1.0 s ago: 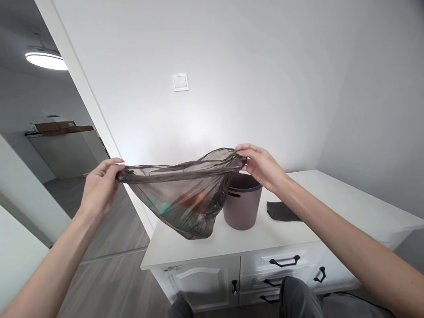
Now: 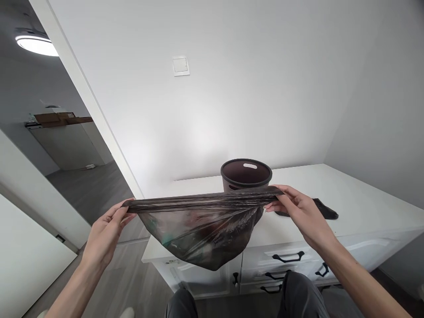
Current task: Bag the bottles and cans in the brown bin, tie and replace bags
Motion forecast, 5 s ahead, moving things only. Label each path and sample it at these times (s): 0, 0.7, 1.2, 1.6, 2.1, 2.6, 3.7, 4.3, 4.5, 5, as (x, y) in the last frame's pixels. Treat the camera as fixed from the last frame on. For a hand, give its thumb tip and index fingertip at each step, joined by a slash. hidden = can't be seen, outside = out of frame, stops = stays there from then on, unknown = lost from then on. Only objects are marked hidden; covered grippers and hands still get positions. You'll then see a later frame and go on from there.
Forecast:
translucent black trash bag with bottles: (202, 228) (207, 227) (207, 236) (208, 239) (211, 240) (213, 239) (207, 236) (207, 250) (211, 248) (218, 247)
left hand: (131, 201)/(134, 202) (135, 199)/(140, 198) (155, 189)/(149, 204) (178, 204)/(177, 205) (190, 215)/(192, 214) (194, 214)/(195, 214) (177, 196)/(180, 197) (203, 205)/(207, 209) (209, 215)/(202, 189) (209, 228)/(198, 192)
right hand: (273, 190)/(268, 190) (278, 191)/(263, 190) (254, 190)/(254, 200) (231, 211)/(225, 215) (225, 221)/(219, 224) (222, 224)/(217, 228) (211, 199)/(221, 208) (193, 222)/(190, 209) (195, 209)/(195, 218) (199, 202)/(197, 215)

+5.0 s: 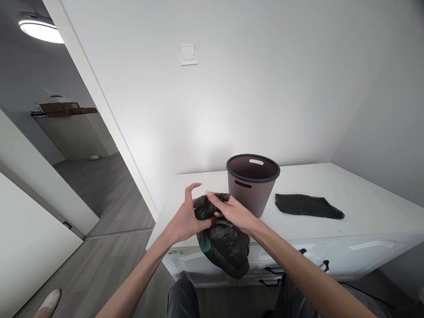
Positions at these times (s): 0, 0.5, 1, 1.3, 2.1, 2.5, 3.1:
left hand: (214, 220)/(204, 185) (203, 214)/(209, 214) (205, 207)/(212, 208) (207, 204)/(210, 206) (218, 189)/(223, 192) (213, 187)/(216, 187) (199, 190)/(200, 196)
right hand: (206, 194)/(203, 206) (211, 208)/(211, 221) (217, 211)/(212, 214) (221, 207)/(218, 204) (219, 199)/(222, 198) (223, 200)/(227, 207) (247, 226)/(251, 237)

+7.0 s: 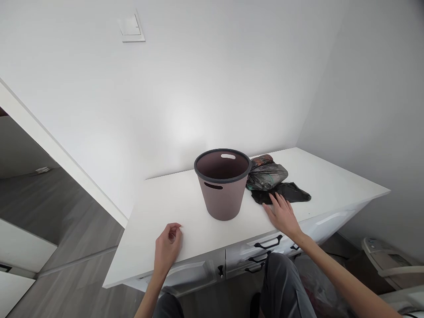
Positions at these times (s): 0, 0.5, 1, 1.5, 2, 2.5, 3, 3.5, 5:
empty black trash bag: (281, 193) (281, 198) (271, 214) (262, 275) outside outside outside outside (281, 301)
left hand: (179, 230)/(181, 229) (180, 229)/(180, 228) (180, 229)/(181, 228) (227, 271)/(230, 251) (227, 296)/outside outside/(210, 294) outside outside unknown
right hand: (266, 205)/(270, 194) (267, 215)/(269, 204) (271, 240)/(264, 228) (277, 266)/(267, 255) (269, 312)/(262, 272) (301, 289)/(296, 304) (299, 307)/outside (301, 312)/(286, 303) (261, 143)/(221, 117)

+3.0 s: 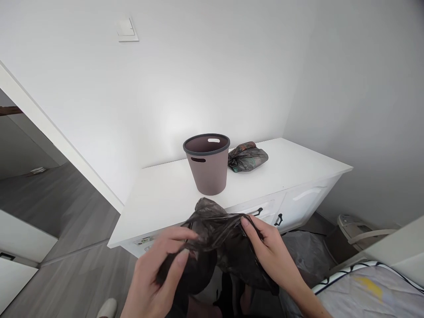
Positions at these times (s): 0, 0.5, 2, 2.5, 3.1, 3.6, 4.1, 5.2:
empty black trash bag: (217, 247) (212, 240) (191, 155) (192, 89) (209, 139) (200, 152) (197, 156) (203, 158)
left hand: (183, 250)/(192, 252) (208, 275)/(204, 281) (203, 271)/(189, 286) (183, 189)/(172, 205) (192, 173)/(186, 189) (192, 162)/(187, 177) (190, 148)/(190, 144) (200, 173)/(185, 152)
right hand: (242, 221)/(243, 235) (243, 223)/(236, 223) (188, 94)/(172, 84) (175, 42)/(161, 24) (203, 131)/(200, 129) (196, 155)/(194, 157) (192, 156)/(193, 153) (216, 149)/(215, 139)

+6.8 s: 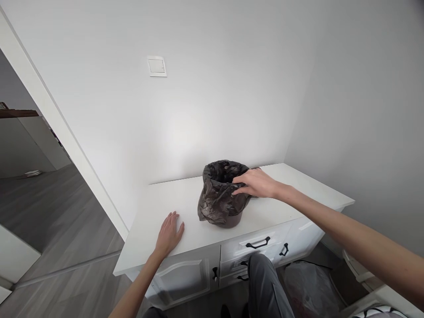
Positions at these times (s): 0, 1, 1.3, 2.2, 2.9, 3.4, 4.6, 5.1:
translucent black trash bag with bottles: (257, 171) (257, 171) (257, 171) (257, 171) (257, 171) (257, 171) (242, 174) (213, 180)
empty black trash bag: (224, 192) (292, 181) stops
brown plastic bin: (225, 198) (291, 188) stops
right hand: (232, 192)/(237, 192) (292, 180)/(293, 173) (270, 199)/(264, 186) (238, 211)/(236, 211) (238, 211)/(236, 211) (238, 211)/(235, 211) (238, 191)/(235, 187) (214, 208)/(210, 199)

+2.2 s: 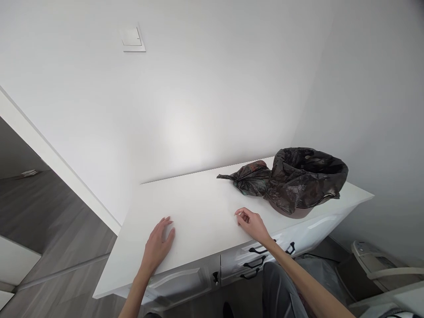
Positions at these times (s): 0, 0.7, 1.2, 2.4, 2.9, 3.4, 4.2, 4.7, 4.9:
translucent black trash bag with bottles: (252, 178) (252, 178) (252, 178) (250, 179) (223, 200) (221, 203) (210, 224) stops
left hand: (173, 230)/(173, 223) (173, 230)/(174, 224) (172, 230)/(174, 224) (171, 234)/(174, 231) (171, 236)/(174, 231) (174, 237)/(178, 233) (176, 230)/(178, 226) (178, 244)/(176, 230) (198, 259)/(200, 252)
right hand: (239, 217)/(236, 216) (240, 217)/(237, 216) (239, 217)/(236, 217) (239, 191)/(235, 186) (211, 216)/(206, 205) (211, 215)/(203, 211) (224, 205)/(220, 203) (241, 203)/(243, 202) (240, 212)/(242, 213)

